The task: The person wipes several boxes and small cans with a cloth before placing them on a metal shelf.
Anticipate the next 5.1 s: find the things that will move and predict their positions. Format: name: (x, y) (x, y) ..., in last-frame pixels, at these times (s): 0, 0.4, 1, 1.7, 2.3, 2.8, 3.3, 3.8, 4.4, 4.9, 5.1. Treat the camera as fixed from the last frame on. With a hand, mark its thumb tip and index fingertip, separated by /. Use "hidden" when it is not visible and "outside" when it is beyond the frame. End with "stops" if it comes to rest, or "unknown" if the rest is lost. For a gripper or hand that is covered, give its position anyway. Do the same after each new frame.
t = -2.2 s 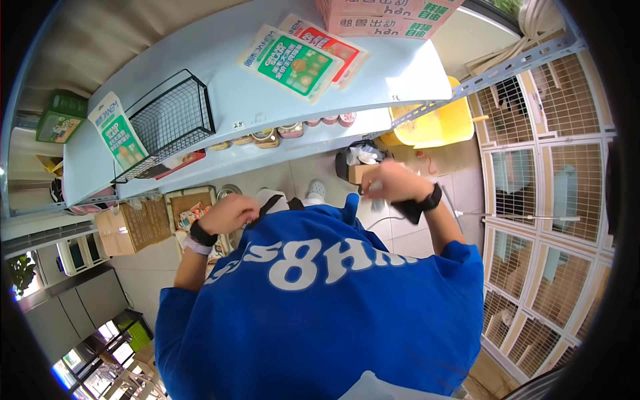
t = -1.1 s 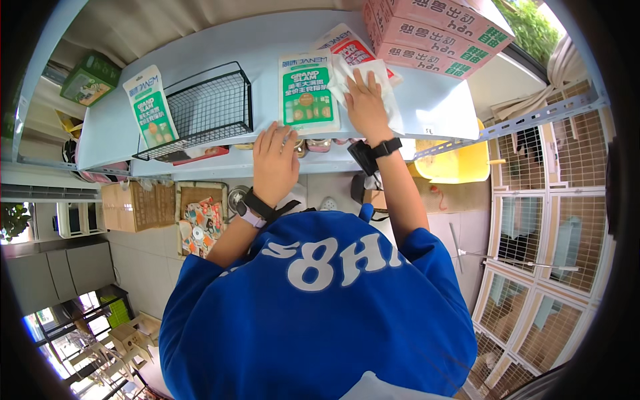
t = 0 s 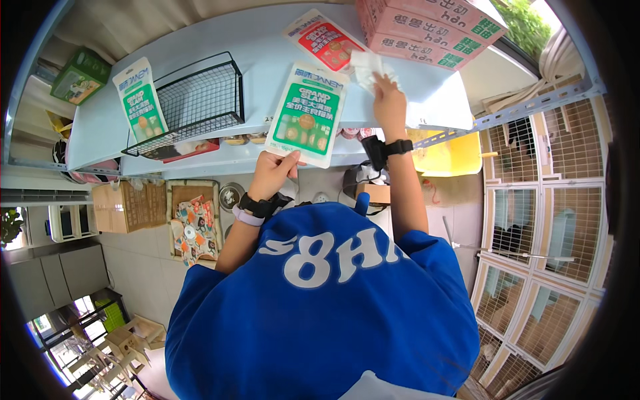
green and white treat packet: (308, 114) (344, 115) (355, 101) (327, 123) (333, 118) (329, 120) (353, 100) (344, 106) (336, 100) (336, 107) (335, 109)
white wiping cloth: (370, 70) (407, 68) (318, 119) (356, 101) (360, 87) (368, 93) (318, 110) (333, 136) (346, 117) (408, 90) (403, 118)
left hand: (295, 150)/(299, 163) (311, 137)/(313, 150) (312, 133)/(313, 122) (316, 137)/(323, 138) (312, 138)/(319, 145) (309, 137)/(318, 139) (299, 133)/(314, 131) (295, 139)/(306, 130) (306, 130)/(320, 129) (303, 128)/(316, 129) (299, 131)/(313, 130)
right hand: (375, 86)/(373, 74) (413, 81)/(409, 80) (310, 140)/(304, 118) (339, 113)/(339, 89) (349, 98)/(345, 79) (355, 101)/(357, 81) (308, 124)/(305, 105) (317, 160)/(307, 140) (350, 132)/(343, 115) (417, 97)/(413, 101) (424, 120)/(413, 134)

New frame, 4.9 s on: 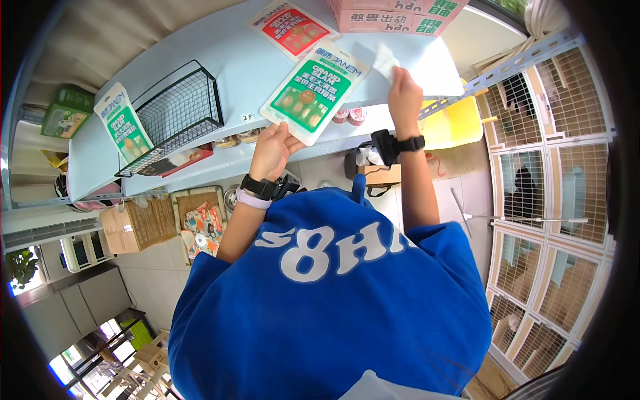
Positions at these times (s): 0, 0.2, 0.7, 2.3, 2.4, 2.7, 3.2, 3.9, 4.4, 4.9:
green and white treat packet: (314, 93) (313, 95) (331, 106) (326, 98) (324, 99) (324, 99) (332, 85) (310, 113) (330, 94) (314, 107)
white wiping cloth: (386, 63) (386, 92) (360, 145) (362, 130) (368, 124) (364, 54) (279, 112) (319, 70) (284, 125) (337, 51)
left hand: (283, 120)/(298, 119) (280, 124)/(295, 120) (291, 126)/(306, 123) (296, 116)/(302, 113) (296, 117)/(302, 114) (301, 127)/(305, 124) (300, 130)/(305, 126) (299, 131)/(303, 128) (290, 133)/(288, 118) (293, 131)/(299, 125)
right hand: (396, 69)/(394, 73) (407, 91)/(399, 108) (362, 101)/(356, 98) (373, 126)/(361, 109) (380, 123)/(368, 105) (382, 72)/(377, 49) (296, 126)/(287, 104) (327, 88)/(331, 66) (286, 150)/(277, 122) (351, 77)/(350, 58)

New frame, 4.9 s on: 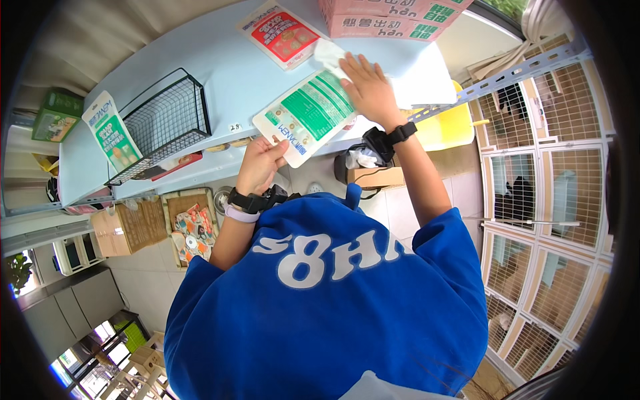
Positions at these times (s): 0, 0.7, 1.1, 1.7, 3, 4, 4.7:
green and white treat packet: (308, 115) (78, 144) (100, 151) (112, 147) (108, 137) stops
red and white treat packet: (283, 36) (283, 36) (283, 36) (283, 36) (283, 36) (308, 91) (296, 107)
white wiping cloth: (333, 57) (363, 53) (364, 53) hidden (365, 53) (376, 51) (321, 56)
left hand: (286, 141)/(293, 134) (35, 180)/(40, 183) (51, 166)/(54, 157) (79, 132)/(92, 132) (310, 101)/(297, 81) (272, 114)/(268, 106) (281, 131)/(289, 135)
right hand: (346, 85)/(346, 64) (375, 75)/(372, 58) (376, 75)/(374, 58) unknown

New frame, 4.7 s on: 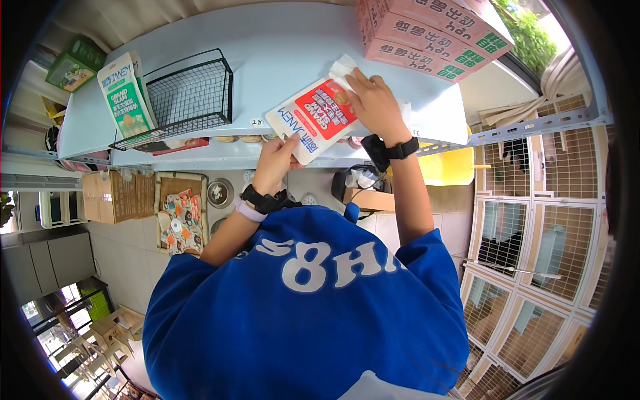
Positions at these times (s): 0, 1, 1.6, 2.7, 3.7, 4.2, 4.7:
red and white treat packet: (316, 116) (335, 94) (313, 114) (314, 102) (305, 110) (331, 81) (293, 102)
white wiping cloth: (350, 73) (298, 113) (362, 81) (401, 94) (351, 76) (302, 107) (390, 87)
left hand: (296, 136)/(302, 141) (290, 131)/(299, 125) (296, 130)/(302, 129) (275, 146)/(269, 139) (291, 131)/(295, 137) (288, 134)/(292, 136) (275, 114)/(288, 107)
right hand: (352, 94)/(351, 78) (285, 141)/(274, 125) (343, 88)/(340, 69) (406, 102)/(406, 97) (331, 87)/(326, 67) (290, 135)/(279, 113) (372, 97)/(376, 77)

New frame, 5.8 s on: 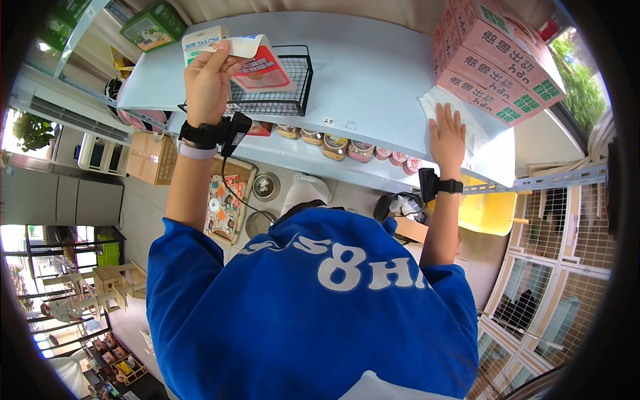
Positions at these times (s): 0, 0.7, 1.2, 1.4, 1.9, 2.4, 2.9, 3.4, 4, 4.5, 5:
green and white treat packet: (200, 44) (200, 44) (200, 44) (200, 44) (200, 44) (200, 44) (200, 44) (200, 44) (201, 67) (193, 58) (182, 41)
red and white treat packet: (256, 64) (267, 80) (276, 61) (278, 58) (278, 58) (278, 58) (278, 58) (278, 58) (283, 61) (266, 52) (236, 38)
white wiping cloth: hidden (453, 120) (456, 132) (499, 149) (360, 115) (457, 121) (403, 53) (363, 96) (401, 210) (405, 207) hidden
black wire basket: (262, 86) (262, 86) (262, 86) (262, 86) (262, 86) (262, 86) (262, 86) (262, 86) (247, 88) (235, 74) (213, 53)
green and white treat packet: (223, 61) (223, 61) (223, 61) (223, 61) (223, 61) (223, 61) (223, 61) (223, 61) (226, 59) (215, 46) (198, 31)
left hand: (220, 45)/(230, 47) (243, 40)/(250, 46) (265, 38)/(276, 41) (276, 62)/(283, 65) (288, 92)/(289, 89) (290, 97)/(287, 95) (293, 100)/(287, 98) (293, 97)/(288, 95) (235, 102)/(247, 116) (225, 84)/(229, 87) (202, 59)/(205, 63)

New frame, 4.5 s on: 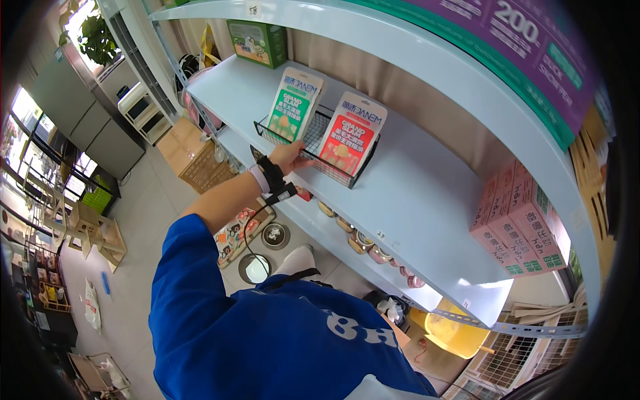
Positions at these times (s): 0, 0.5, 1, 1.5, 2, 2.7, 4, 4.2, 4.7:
green and white treat packet: (292, 106) (280, 74) (286, 74) (295, 75) (293, 58) (304, 57) stops
red and white treat packet: (351, 135) (326, 98) (331, 98) (338, 102) (334, 79) (341, 77) stops
white wiping cloth: (394, 312) hidden hidden hidden (360, 309) hidden (348, 280) (334, 278) (366, 284)
black wire basket: (316, 140) (301, 103) (309, 95) (318, 95) (310, 81) (326, 75) stops
green and white treat packet: (313, 104) (298, 73) (301, 76) (303, 70) (304, 63) hidden hidden hidden hidden
small pink can: (415, 282) (415, 282) (415, 282) (415, 282) (415, 282) (415, 282) (417, 286) (420, 289) (427, 299)
left hand: (304, 144)/(305, 149) (288, 101)/(288, 106) (303, 91)/(304, 92) (311, 85)/(313, 91) (299, 79)/(301, 87) (347, 279)/(347, 285) (348, 271)/(354, 266) (327, 270)/(335, 262) (354, 291)/(360, 283)
right hand: (374, 325)/(375, 326) (378, 324)/(377, 329) (371, 315)/(370, 321) (361, 316)/(360, 322) (356, 313)/(354, 316) (357, 281)/(356, 281) (400, 286)/(411, 285) (408, 278)/(412, 275) (407, 293)/(423, 291)

